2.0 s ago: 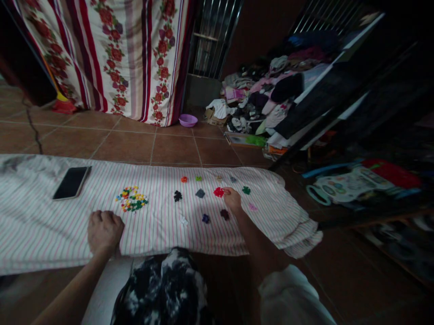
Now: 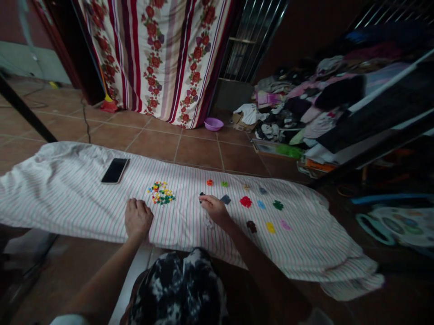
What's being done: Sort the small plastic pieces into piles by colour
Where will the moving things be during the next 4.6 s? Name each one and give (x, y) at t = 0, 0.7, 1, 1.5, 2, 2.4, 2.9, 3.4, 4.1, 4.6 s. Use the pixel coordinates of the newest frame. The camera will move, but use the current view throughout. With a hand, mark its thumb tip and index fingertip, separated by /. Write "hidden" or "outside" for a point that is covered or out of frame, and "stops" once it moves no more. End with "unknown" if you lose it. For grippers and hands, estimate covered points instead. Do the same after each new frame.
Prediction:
right hand: (204, 203)/(199, 200) (157, 195)/(149, 189) (156, 195)/(145, 193) (164, 198)/(155, 196) (169, 188)/(162, 182) (165, 190)/(155, 185) (173, 193)/(163, 189) (180, 199)/(176, 192) (168, 196)/(160, 195) (160, 193)/(156, 193)

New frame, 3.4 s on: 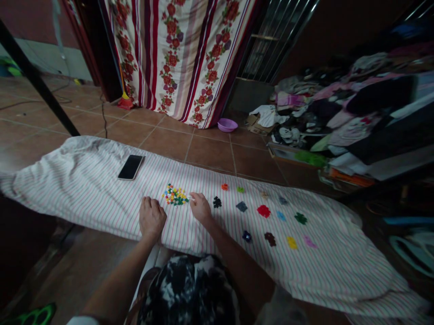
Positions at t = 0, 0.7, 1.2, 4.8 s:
right hand: (193, 201)/(189, 194) (181, 198)/(174, 196) (173, 194)/(169, 194) (281, 217)/(276, 214)

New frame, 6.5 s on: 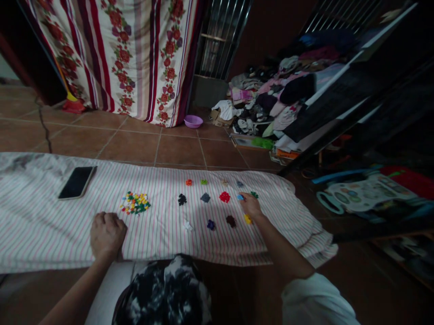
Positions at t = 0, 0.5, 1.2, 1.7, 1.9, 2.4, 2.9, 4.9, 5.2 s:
light blue plastic piece: hidden hidden hidden hidden hidden hidden (126, 195) hidden (240, 196)
right hand: (241, 200)/(237, 195) (241, 198)/(238, 192) (179, 198)/(173, 196) (127, 201)/(124, 201) (122, 198)/(120, 199) (125, 196)/(124, 199) (127, 198)/(124, 197) unknown

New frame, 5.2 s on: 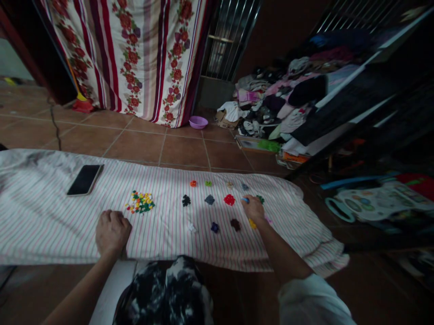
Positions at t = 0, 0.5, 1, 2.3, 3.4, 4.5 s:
right hand: (244, 201)/(244, 198) (246, 202)/(245, 197) (245, 202)/(244, 198) (172, 204)/(167, 203) (146, 193)/(144, 194) (205, 202)/(206, 201)

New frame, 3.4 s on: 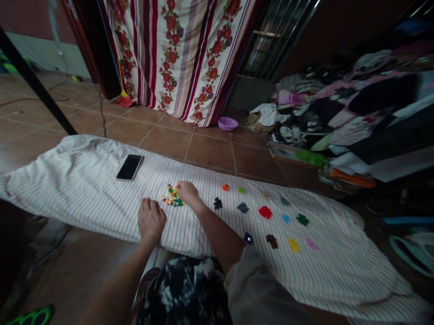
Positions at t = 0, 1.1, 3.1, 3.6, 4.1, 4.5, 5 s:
pink plastic piece: hidden hidden hidden hidden (321, 252) (314, 245) (313, 244)
right hand: (180, 190)/(177, 190) (243, 212)/(242, 210) (266, 206)/(263, 204) (264, 243)/(260, 239) (327, 254)/(322, 252) (320, 251)/(311, 244) (311, 247)/(310, 238)

